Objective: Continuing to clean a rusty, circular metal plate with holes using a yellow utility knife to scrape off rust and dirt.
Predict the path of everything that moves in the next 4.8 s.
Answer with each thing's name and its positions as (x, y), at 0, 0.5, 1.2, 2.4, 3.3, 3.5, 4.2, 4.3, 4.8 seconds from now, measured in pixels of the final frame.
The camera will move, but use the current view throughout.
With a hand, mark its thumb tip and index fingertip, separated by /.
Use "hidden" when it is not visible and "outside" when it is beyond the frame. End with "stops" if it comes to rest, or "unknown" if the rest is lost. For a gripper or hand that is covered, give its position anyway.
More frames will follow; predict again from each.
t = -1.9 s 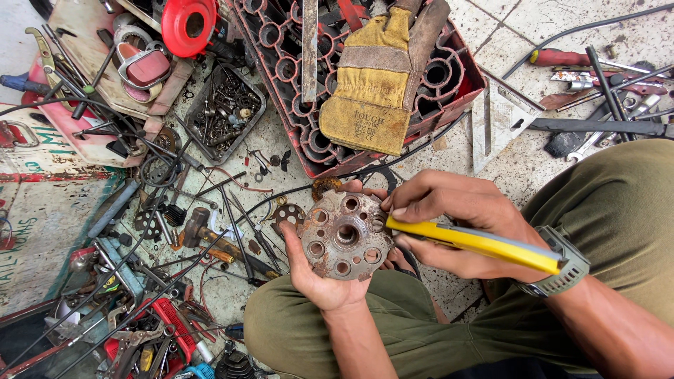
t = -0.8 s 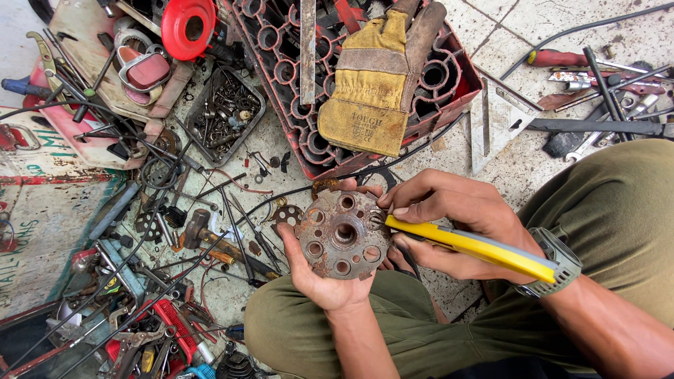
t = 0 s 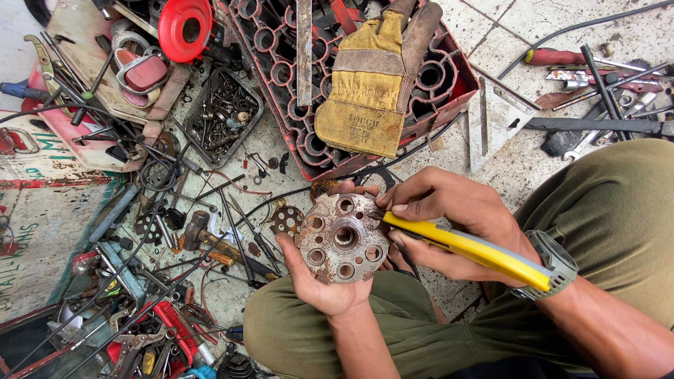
rusty round metal plate with holes: (343, 237) (345, 238) (346, 243) (356, 227) (352, 198) (347, 194) (340, 190) (342, 190) (362, 202)
yellow utility knife: (465, 247) (471, 239) (505, 209) (465, 231) (488, 204) (478, 179) (465, 170) (469, 169) (479, 182)
left hand: (276, 236)/(345, 187) (278, 232)/(347, 190) (278, 239)/(350, 194) (294, 225)/(358, 175) (307, 215)/(325, 158) (297, 203)/(323, 154) (290, 196)/(310, 155) (291, 198)/(310, 155) (310, 217)/(331, 163)
right hand: (397, 237)/(398, 220) (403, 244)/(391, 224) (419, 223)/(420, 210) (392, 226)/(402, 204) (445, 185)/(447, 165) (440, 167)/(455, 151) (436, 163)/(423, 150) (440, 159)/(424, 148) (411, 176)/(415, 160)

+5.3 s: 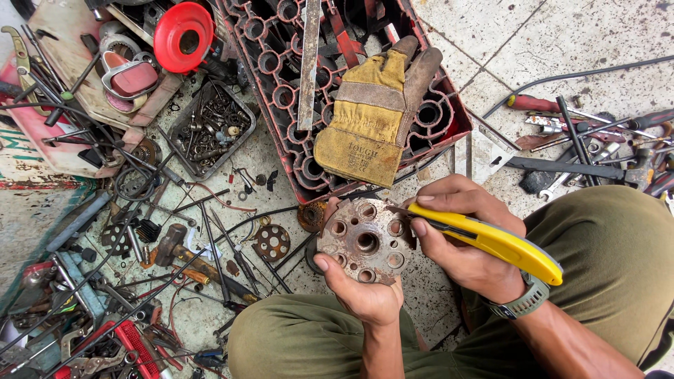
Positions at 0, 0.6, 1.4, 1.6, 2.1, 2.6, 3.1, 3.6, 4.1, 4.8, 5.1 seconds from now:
rusty round metal plate with holes: (366, 241) (369, 247) (366, 252) (363, 255) (365, 259) (362, 256) (360, 256) (357, 259) (362, 261) (375, 271) (373, 271)
yellow utility knife: (484, 237) (486, 249) (479, 258) (474, 268) (474, 273) (473, 272) (472, 277) (469, 287) (480, 280) (480, 293) (477, 297)
left hand: (318, 259)/(332, 203) (322, 270)/(330, 214) (321, 277)/(325, 221) (318, 280)/(322, 223) (321, 285)/(324, 228) (317, 280)/(323, 223) (311, 278)/(323, 219) (310, 282)/(322, 221) (318, 292)/(337, 228) (354, 308)/(361, 234) (355, 308)/(359, 236)
right hand: (414, 220)/(423, 207) (416, 230)/(423, 213) (412, 241)/(418, 216) (403, 248)/(414, 227) (405, 251)/(416, 230) (408, 248)/(417, 225) (401, 256)/(409, 236) (397, 269)/(405, 249) (405, 261)/(410, 241) (408, 270)/(414, 246) (406, 271)/(412, 248)

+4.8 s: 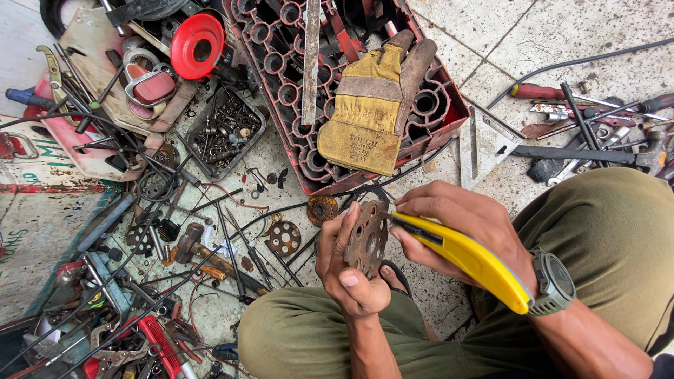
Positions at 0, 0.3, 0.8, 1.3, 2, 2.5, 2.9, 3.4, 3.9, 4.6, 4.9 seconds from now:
rusty round metal plate with holes: (366, 240) (365, 240) (365, 239) (364, 239) (359, 244) (359, 246) (359, 250) (365, 254) (368, 239) (360, 233) (363, 236)
yellow utility knife: (461, 254) (459, 258) (452, 258) (446, 257) (447, 258) (461, 260) (489, 244) (496, 233) (471, 253) (493, 232) (470, 228)
left hand: (346, 271)/(355, 209) (347, 271)/(353, 211) (344, 267)/(350, 209) (341, 266)/(349, 205) (316, 264)/(340, 210) (321, 269)/(331, 223) (315, 274)/(330, 226) (320, 286)/(334, 230) (320, 253)/(349, 200) (318, 251)/(339, 203) (326, 252)/(344, 204)
right hand: (396, 236)/(400, 214) (394, 238)/(399, 216) (392, 233)/(396, 212) (387, 228)/(391, 207) (385, 236)/(385, 213) (389, 251)/(386, 224) (407, 231)/(409, 212) (424, 221)/(442, 202) (408, 231)/(407, 200) (456, 212)/(426, 168) (413, 219)/(410, 201)

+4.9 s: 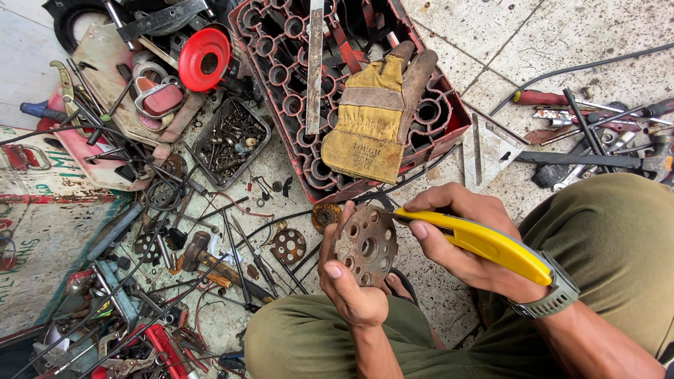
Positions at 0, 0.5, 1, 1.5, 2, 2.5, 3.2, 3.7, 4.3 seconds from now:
rusty round metal plate with holes: (365, 245) (370, 245) (376, 243) (378, 244) (367, 246) (375, 240) stops
yellow utility knife: (472, 237) (469, 239) (466, 234) (473, 215) (496, 211) (466, 237) (469, 244) (470, 243) (455, 254)
left hand: (330, 262)/(347, 214) (346, 268)/(357, 211) (361, 267)/(368, 212) (363, 269)/(369, 212) (327, 269)/(341, 223) (335, 247)/(365, 215) (352, 247)/(368, 241) (349, 248)/(365, 241) (345, 246)/(365, 231)
right hand: (415, 228)/(412, 210) (408, 229)/(409, 221) (407, 230)/(410, 221) (409, 217)/(411, 221) (432, 212)/(432, 195) (405, 235)/(407, 218) (404, 238)/(408, 228) (406, 235)/(407, 227) (398, 247)/(398, 224)

